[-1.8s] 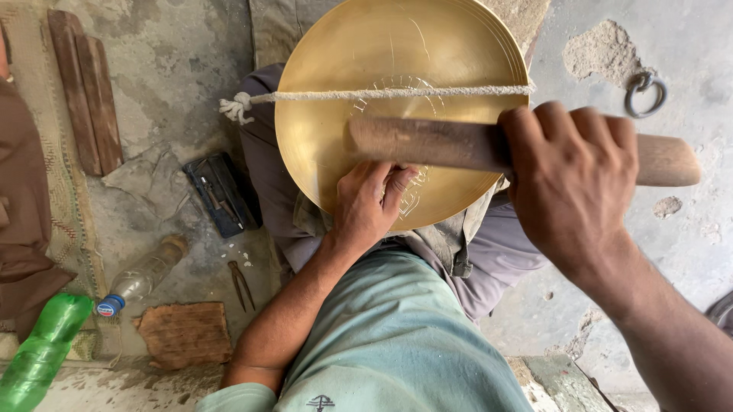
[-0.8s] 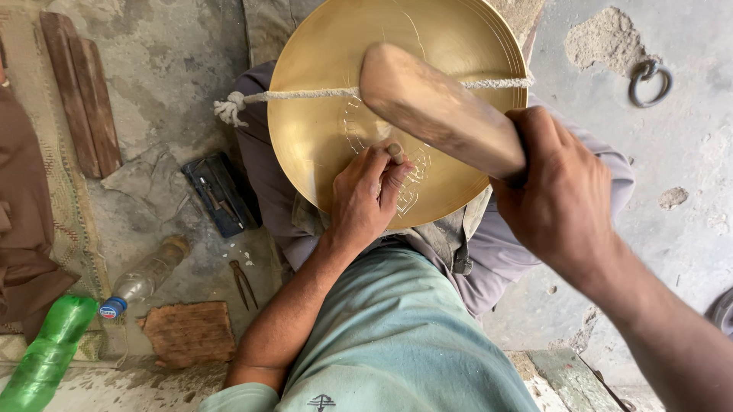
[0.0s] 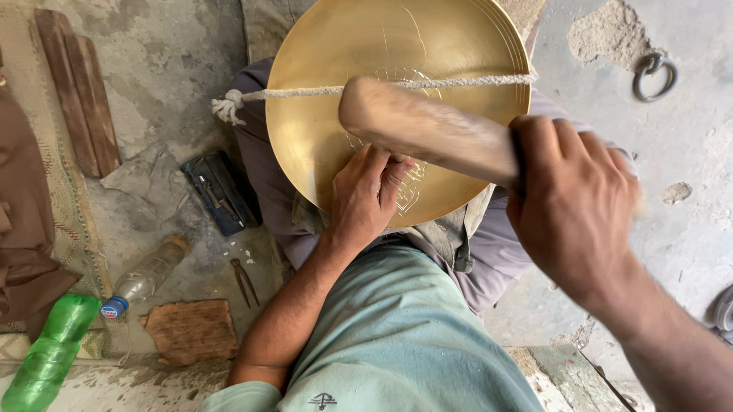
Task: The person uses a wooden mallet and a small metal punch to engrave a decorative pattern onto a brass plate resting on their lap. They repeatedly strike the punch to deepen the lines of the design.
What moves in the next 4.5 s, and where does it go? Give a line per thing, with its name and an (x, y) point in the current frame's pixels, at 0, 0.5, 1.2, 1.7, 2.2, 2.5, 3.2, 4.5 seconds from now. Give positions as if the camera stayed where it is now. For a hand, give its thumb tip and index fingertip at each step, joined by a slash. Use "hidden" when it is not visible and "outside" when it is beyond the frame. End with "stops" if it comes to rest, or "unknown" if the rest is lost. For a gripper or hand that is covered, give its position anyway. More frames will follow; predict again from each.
wooden mallet stick: (498, 151) (506, 163) (519, 162) (542, 163) (535, 162) (552, 162) (552, 160) (553, 170)
right hand: (525, 149)/(525, 128) (530, 164)/(530, 141) (547, 193)/(546, 127) (550, 161)/(536, 117) (562, 173)/(554, 124) (566, 171)/(560, 120) (568, 171)/(564, 117) (569, 175)/(565, 139)

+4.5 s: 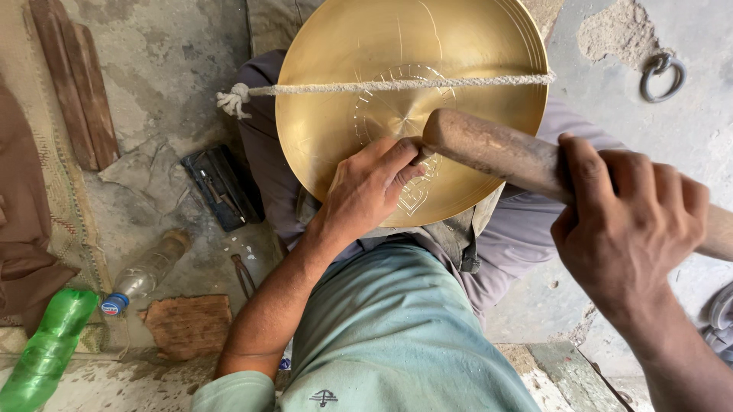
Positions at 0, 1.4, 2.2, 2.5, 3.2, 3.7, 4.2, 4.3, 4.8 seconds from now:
wooden mallet stick: (567, 174) (605, 217) (616, 183) (576, 183) (584, 177) (571, 157) (563, 160) (561, 156) (550, 149)
small metal punch: (421, 153) (337, 195) (417, 160) (422, 168) (418, 167) (400, 163) (393, 164) (395, 163) (395, 169)
left hand: (425, 168)/(422, 147) (363, 193)/(351, 180) (428, 175)/(420, 157) (428, 174)/(417, 165) (421, 176)/(410, 165) (412, 176)/(403, 162) stops
right hand: (583, 179)/(581, 143) (562, 212)/(571, 212) (586, 189)/(616, 170) (572, 165)/(564, 150) (573, 160)/(579, 160) (543, 155)/(571, 141) (549, 153)/(567, 141) (539, 155)/(562, 134) (539, 148)/(548, 138)

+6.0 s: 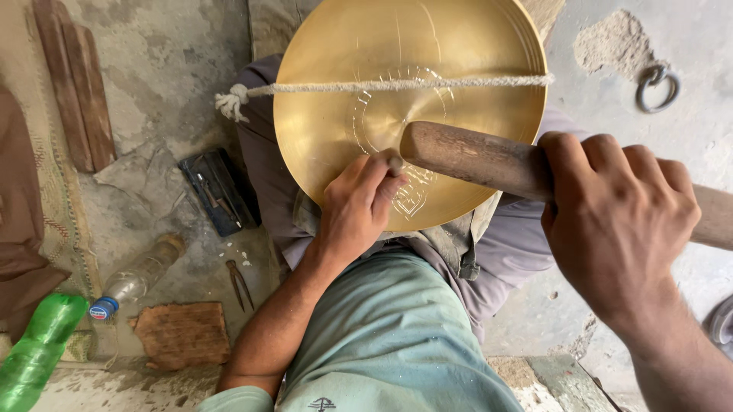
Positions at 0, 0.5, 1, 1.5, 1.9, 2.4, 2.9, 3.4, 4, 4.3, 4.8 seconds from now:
wooden mallet stick: (573, 181) (558, 248) (565, 211) (577, 141) (628, 152) (625, 146) (615, 142) (580, 122) (608, 136) (587, 133) (579, 143)
small metal punch: (395, 166) (311, 199) (413, 156) (414, 158) (423, 163) stops
left hand: (400, 175)/(393, 161) (332, 200)/(323, 187) (431, 174)/(424, 159) (433, 173)/(421, 166) (434, 172)/(421, 165) (434, 173)/(424, 160) stops
right hand: (559, 163)/(561, 153) (529, 239)/(547, 237) (525, 228)/(555, 204) (559, 167)/(595, 94) (596, 140)/(568, 92) (601, 149)/(582, 90) (602, 142)/(589, 77) (579, 137)/(571, 95) (596, 142)/(564, 94) (582, 142)/(580, 91) (589, 158)/(562, 114)

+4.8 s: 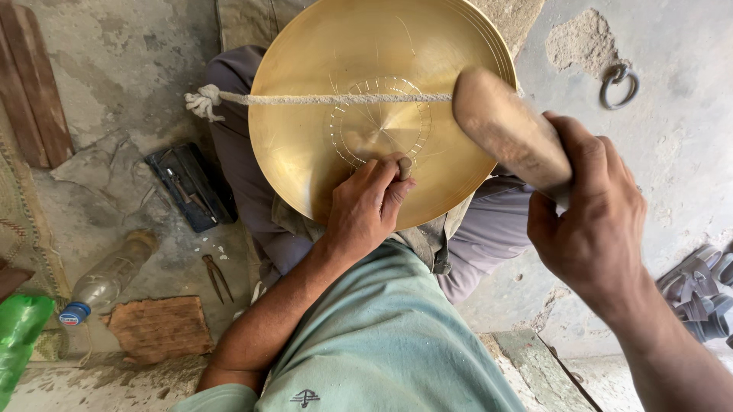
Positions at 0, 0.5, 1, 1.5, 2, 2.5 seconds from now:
wooden mallet stick: (544, 158) (554, 166) (530, 143) (544, 138) (537, 137) (559, 156)
right hand: (553, 171)/(531, 131) (563, 176)/(552, 124) (534, 153)/(532, 113) (543, 148)/(533, 100) (539, 151)/(530, 105) (546, 149)/(523, 102)

